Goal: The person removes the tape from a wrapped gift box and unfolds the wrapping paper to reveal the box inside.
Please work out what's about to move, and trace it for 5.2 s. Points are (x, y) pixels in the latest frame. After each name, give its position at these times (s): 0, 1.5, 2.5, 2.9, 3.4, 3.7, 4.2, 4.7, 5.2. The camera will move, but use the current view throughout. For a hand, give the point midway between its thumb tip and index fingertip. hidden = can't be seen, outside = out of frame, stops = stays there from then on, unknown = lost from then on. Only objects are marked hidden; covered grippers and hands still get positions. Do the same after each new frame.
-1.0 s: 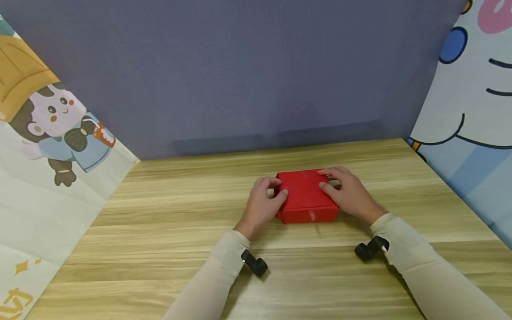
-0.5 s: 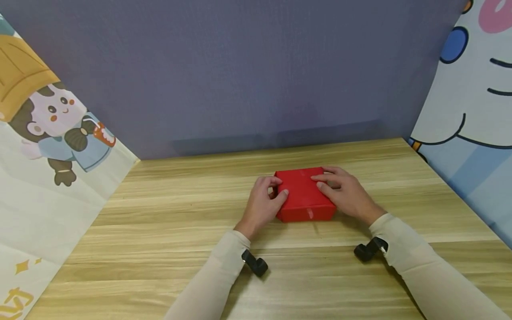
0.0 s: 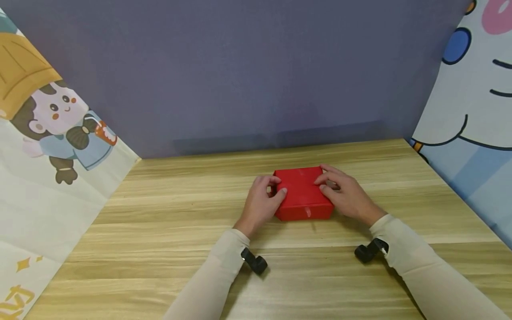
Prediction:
right hand: (322, 186) (322, 187) (322, 185) (324, 183) (328, 180) (330, 179) (332, 176) (337, 173) (338, 174)

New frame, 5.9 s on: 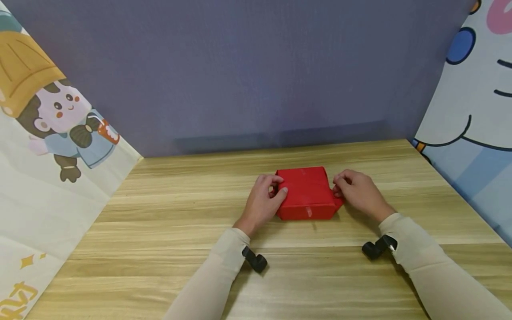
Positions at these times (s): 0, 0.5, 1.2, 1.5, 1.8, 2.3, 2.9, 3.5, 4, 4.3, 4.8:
left hand: (288, 186) (283, 182) (278, 185) (277, 185) (275, 184) (272, 183) (284, 186) (287, 190) (288, 195) stops
right hand: (338, 181) (330, 182) (326, 191) (325, 190) (325, 186) (325, 184) (330, 181) (339, 174) (339, 168) (333, 171) (323, 182)

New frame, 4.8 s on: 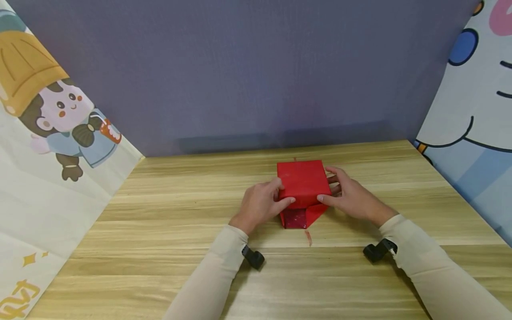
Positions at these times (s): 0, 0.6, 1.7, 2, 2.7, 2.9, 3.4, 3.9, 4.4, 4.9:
left hand: (289, 199) (289, 199) (290, 198) (290, 199) (288, 197) (287, 196) (283, 190) (282, 176) (288, 180) (287, 181)
right hand: (325, 182) (326, 185) (332, 188) (333, 184) (330, 186) (330, 188) stops

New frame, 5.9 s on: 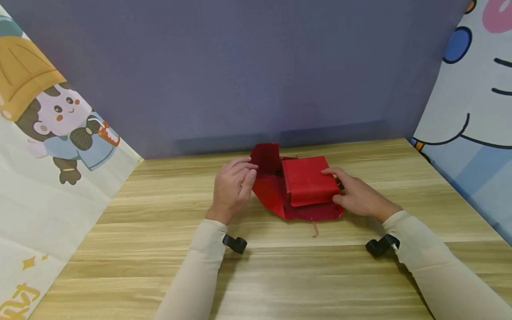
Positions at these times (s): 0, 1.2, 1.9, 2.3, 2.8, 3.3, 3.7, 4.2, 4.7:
red wrapping paper: (296, 187) (286, 189) (285, 193) stops
left hand: (257, 173) (257, 196) (256, 198) (255, 199) (259, 193) (273, 193) (284, 197) (286, 205) (284, 204)

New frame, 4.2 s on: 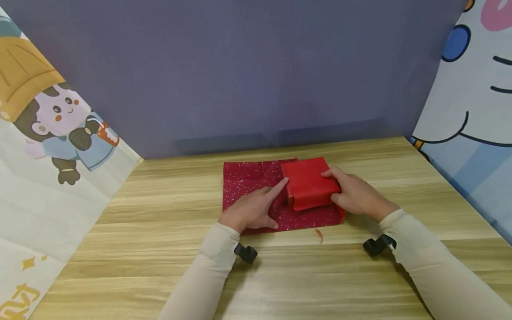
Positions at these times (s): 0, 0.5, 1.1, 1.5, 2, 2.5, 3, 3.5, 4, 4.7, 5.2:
red wrapping paper: (284, 194) (284, 194) (284, 193) (287, 192) (289, 192) (293, 191) (298, 191) (305, 191) (305, 191) stops
right hand: (332, 184) (332, 185) (327, 183) (336, 175) (345, 164) (353, 165) (370, 168) (371, 194) (361, 192) (358, 196) (358, 198)

